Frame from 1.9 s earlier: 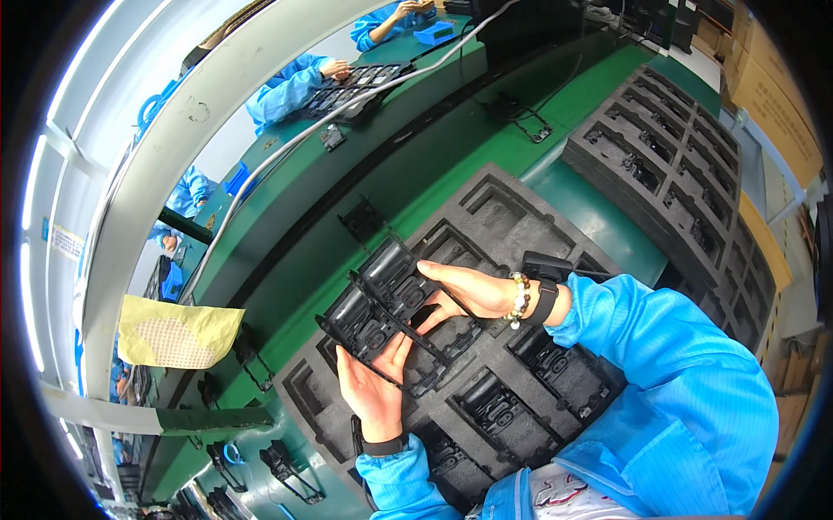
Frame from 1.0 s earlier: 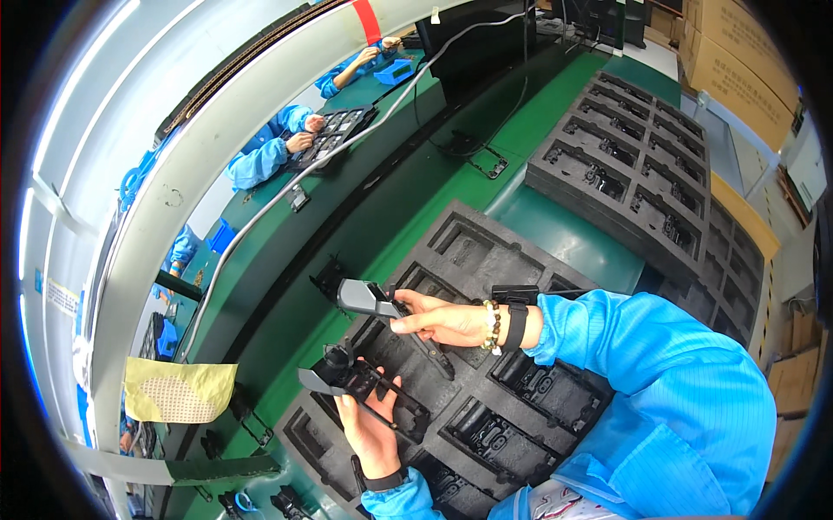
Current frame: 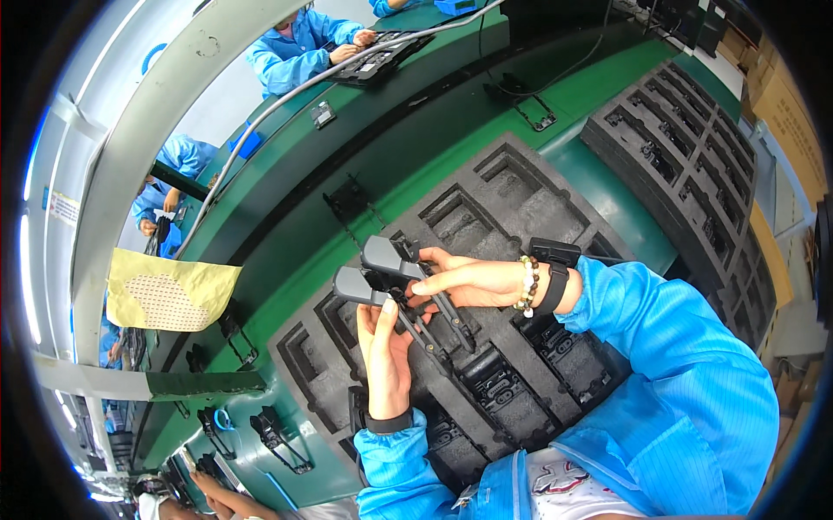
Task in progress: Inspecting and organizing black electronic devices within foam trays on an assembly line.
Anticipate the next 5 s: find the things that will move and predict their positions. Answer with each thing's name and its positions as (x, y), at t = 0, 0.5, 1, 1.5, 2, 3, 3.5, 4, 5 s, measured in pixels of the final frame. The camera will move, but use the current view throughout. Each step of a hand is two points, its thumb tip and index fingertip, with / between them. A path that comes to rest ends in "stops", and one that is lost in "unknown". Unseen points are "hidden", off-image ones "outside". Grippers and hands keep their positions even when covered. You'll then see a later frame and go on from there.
black plastic device housing: (411, 277) (412, 278) (412, 279) (411, 284) (408, 279) (412, 238) stops
black plastic device housing: (385, 305) (386, 306) (386, 306) (386, 308) (383, 308) (365, 292) (369, 294) stops
right hand: (419, 285)/(406, 268) (421, 288)/(406, 265) (420, 286)/(407, 269) (416, 287)/(410, 281) (416, 279)/(409, 284) (439, 215)/(410, 232) stops

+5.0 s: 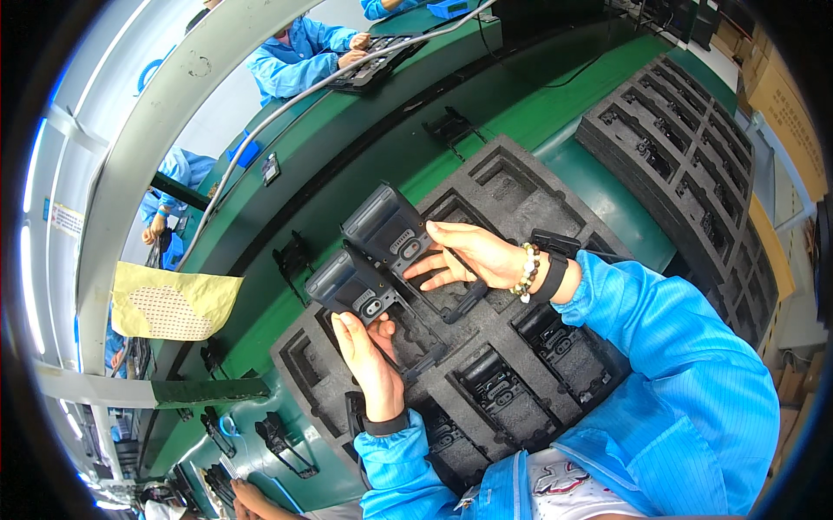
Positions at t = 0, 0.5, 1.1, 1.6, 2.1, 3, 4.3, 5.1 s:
black plastic device housing: (406, 247) (438, 231) (411, 255) (412, 267) (408, 262) (426, 282) (490, 94) (516, 100)
black plastic device housing: (368, 303) (366, 302) (380, 298) (384, 297) (365, 302) (371, 351) (339, 312) (347, 312)
left hand: (341, 313)/(351, 300) (333, 320)/(345, 291) (362, 312)/(374, 287) (378, 310)/(372, 301) (370, 315)/(357, 291) (422, 359)/(349, 306) (365, 320)/(348, 339) (373, 328)/(355, 350)
right hand: (430, 223)/(403, 239) (430, 221)/(397, 249) (419, 268)/(395, 277) (415, 280)/(406, 294) (421, 300)/(395, 256) (443, 315)/(396, 243) (510, 76)/(495, 85) (531, 86)/(531, 89)

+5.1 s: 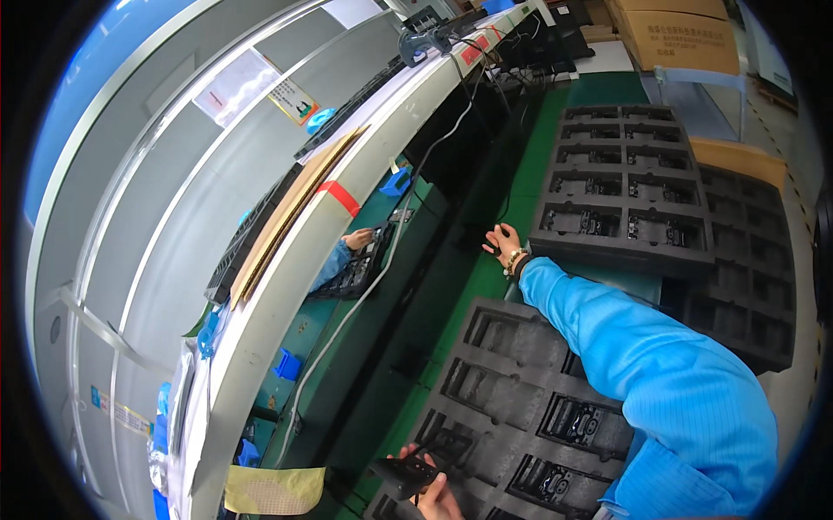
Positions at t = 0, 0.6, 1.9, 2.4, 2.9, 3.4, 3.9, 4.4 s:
black plastic device housing: (484, 242) hidden (476, 262) stops
black plastic device housing: (414, 471) (411, 463) (537, 171) (528, 160) (521, 166) (526, 165) (509, 180) (512, 189)
left hand: (438, 476)/(429, 495) (419, 476)/(394, 456) (416, 464)/(412, 445) (431, 457)/(423, 442) (432, 459)/(425, 447) (432, 458)/(428, 447) (429, 459)/(425, 448) (436, 454)/(433, 443)
right hand: (488, 224)/(491, 224) (398, 315)/(397, 312) (562, 141)/(560, 151) (537, 149)/(540, 148) (528, 166)/(530, 166) (535, 168)/(536, 168) (527, 178)/(530, 178) (534, 153)/(534, 144)

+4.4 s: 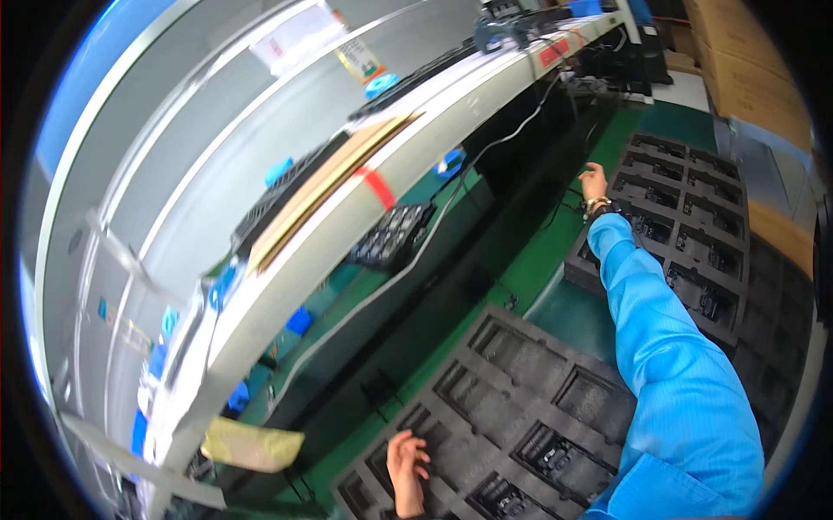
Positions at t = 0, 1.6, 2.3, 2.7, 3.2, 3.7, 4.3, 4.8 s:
black plastic device housing: (505, 500) (518, 494) (432, 512) (394, 429) (416, 428) (433, 441) (411, 453) (401, 452)
black plastic device housing: (560, 459) (591, 412) (538, 425) (443, 353) (451, 352) (469, 352) (453, 379) (434, 411)
left hand: (412, 442)/(412, 431) (497, 483)/(491, 473) (418, 497)/(403, 463) (411, 432)/(390, 413) (422, 428)/(410, 409) (438, 439)/(416, 413) (419, 455)/(398, 431) (379, 462)/(387, 434)
right hand: (589, 170)/(592, 162) (575, 419)/(566, 419) (552, 399)/(493, 394) (452, 355)/(429, 339) (459, 339)/(445, 326) (479, 341)/(463, 326) (458, 383)/(438, 363) (443, 415)/(422, 392)

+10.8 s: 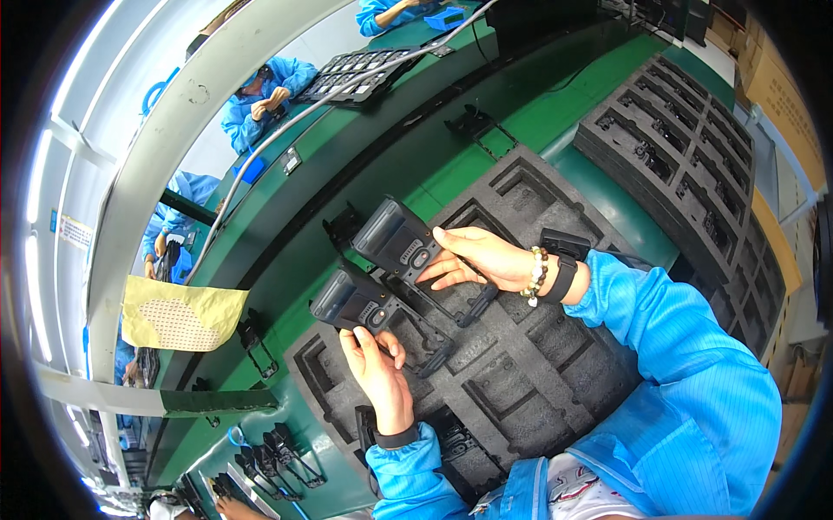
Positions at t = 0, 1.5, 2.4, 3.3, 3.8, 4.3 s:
black plastic device housing: (372, 316) (374, 320) (387, 310) (388, 310) (352, 309) (339, 306)
black plastic device housing: (416, 256) (436, 235) (422, 277) (418, 258) (416, 393) (390, 341)
left hand: (357, 328)/(365, 316) (342, 340)/(348, 304) (407, 331)/(364, 304) (392, 328)/(363, 309) (364, 342)/(353, 324) (377, 345)/(352, 320)
right hand: (438, 230)/(417, 253) (439, 227)/(415, 257) (430, 310)/(409, 282) (428, 309)/(415, 255) (436, 369)/(395, 381) (450, 351)/(392, 292)

